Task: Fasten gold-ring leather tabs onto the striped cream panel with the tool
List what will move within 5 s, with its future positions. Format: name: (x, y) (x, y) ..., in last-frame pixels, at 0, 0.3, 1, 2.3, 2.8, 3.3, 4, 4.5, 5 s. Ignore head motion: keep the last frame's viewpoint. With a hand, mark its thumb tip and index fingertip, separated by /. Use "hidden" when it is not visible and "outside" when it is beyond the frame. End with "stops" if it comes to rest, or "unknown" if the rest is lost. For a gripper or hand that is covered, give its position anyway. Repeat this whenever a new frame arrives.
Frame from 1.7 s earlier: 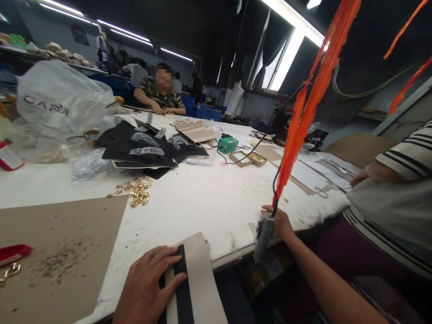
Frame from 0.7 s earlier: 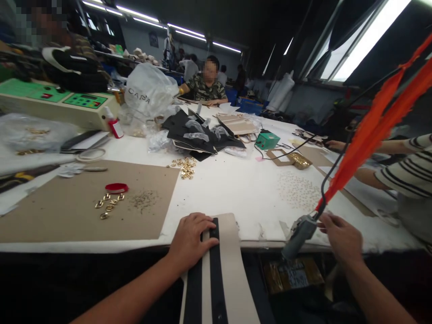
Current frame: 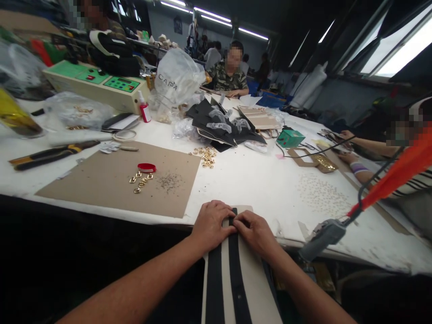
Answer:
cream panel with black stripes and black reverse: (236, 274) (236, 273) (235, 270) (238, 271) (237, 269) (236, 263) hidden hidden (253, 266)
grey electric screwdriver: (323, 239) (323, 239) (323, 239) (273, 197) (262, 194) (262, 197) (293, 206) (307, 224) (323, 240)
right hand: (237, 221)/(235, 225) (237, 219)/(236, 224) (275, 228)/(274, 227) (244, 197)/(250, 200) (235, 198)/(242, 204) (232, 202)/(240, 206) (292, 208)/(288, 207) (292, 263)/(318, 242) (269, 277)/(261, 270)

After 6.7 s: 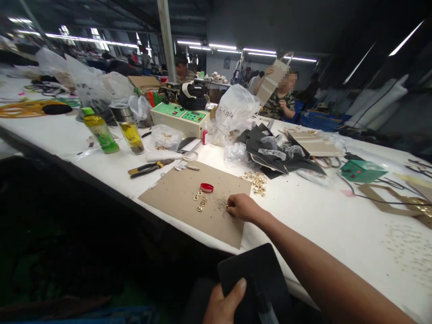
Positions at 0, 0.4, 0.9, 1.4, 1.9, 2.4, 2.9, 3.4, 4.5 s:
cream panel with black stripes and black reverse: (255, 286) (264, 299) outside outside outside outside outside outside (317, 317)
gold-ring leather tab: (228, 207) (282, 249) (327, 321) (350, 323) outside outside outside hidden hidden
left hand: (242, 279)/(244, 282) (258, 282)/(258, 274) (312, 316)/(300, 297) outside/(319, 314) outside unknown
right hand: (231, 211)/(230, 210) (282, 252)/(281, 252) outside outside outside outside outside (337, 286)/(333, 288) (335, 271)/(337, 257)

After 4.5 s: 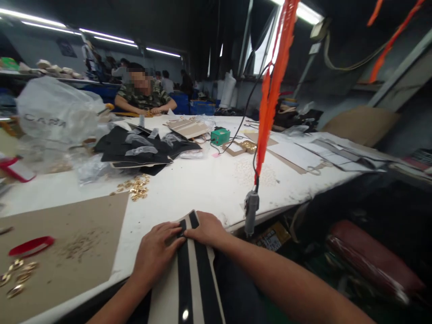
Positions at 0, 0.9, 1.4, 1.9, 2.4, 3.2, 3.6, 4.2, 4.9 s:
cream panel with black stripes and black reverse: (189, 279) (193, 252) (189, 286) (187, 301) (187, 302) (185, 304) (187, 302) (190, 298) (188, 297)
grey electric screwdriver: (251, 212) (251, 212) (251, 212) (251, 212) (251, 212) (251, 212) (251, 212) (251, 212) (236, 205)
right hand: (194, 232)/(195, 219) (252, 187)/(255, 189) unknown

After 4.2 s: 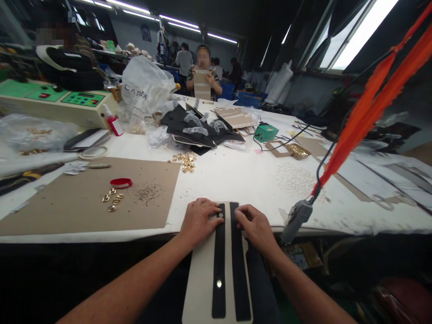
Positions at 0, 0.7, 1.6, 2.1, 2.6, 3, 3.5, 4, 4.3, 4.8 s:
grey electric screwdriver: (297, 221) (287, 204) (245, 186) (242, 186) (248, 185) (252, 185) (254, 184) (247, 183) stops
right hand: (238, 214)/(237, 219) (270, 205)/(271, 202) (219, 192)/(225, 198) (216, 195)/(223, 197) (223, 193)/(227, 195) (228, 189)/(232, 193) (229, 188)/(232, 192) (224, 188)/(228, 193) stops

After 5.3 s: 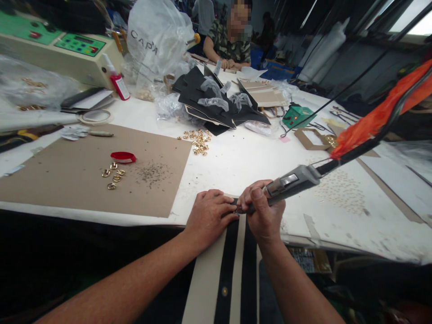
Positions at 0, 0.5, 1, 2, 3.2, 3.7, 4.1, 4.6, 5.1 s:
grey electric screwdriver: (286, 186) (287, 188) (287, 188) (290, 187) (278, 187) (273, 190) (268, 186) (342, 211) outside
left hand: (238, 215)/(240, 211) (238, 216)/(239, 213) (238, 219)/(239, 212) (239, 220)/(239, 212) (239, 219)/(237, 213) (238, 216)/(236, 214) (238, 217)/(235, 215) (238, 219)/(237, 210) (238, 217)/(230, 219)
right hand: (251, 189)/(254, 194) (252, 191)/(255, 194) (251, 191)/(255, 194) (255, 188)/(258, 193) (241, 191)/(247, 195) (238, 195)/(244, 201) (234, 194)/(241, 202) (293, 202)/(287, 199) (282, 277)/(276, 258)

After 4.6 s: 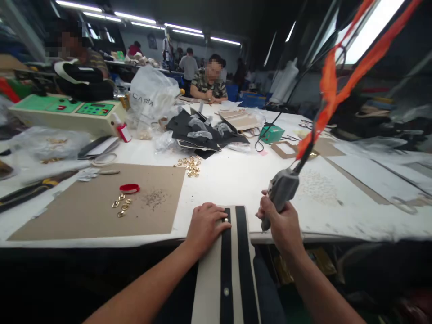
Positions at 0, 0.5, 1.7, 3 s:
cream panel with black stripes and black reverse: (225, 272) (228, 268) (233, 259) (232, 242)
grey electric screwdriver: (279, 196) (353, 244) stops
gold-ring leather tab: hidden hidden (249, 222) (250, 249)
left hand: (229, 225)/(228, 218) (229, 222)/(222, 225) (235, 229)/(234, 224) (240, 240)/(230, 225)
right hand: (260, 200)/(260, 199) (267, 264)/(265, 253) (251, 226)/(245, 222) (254, 253)/(262, 244)

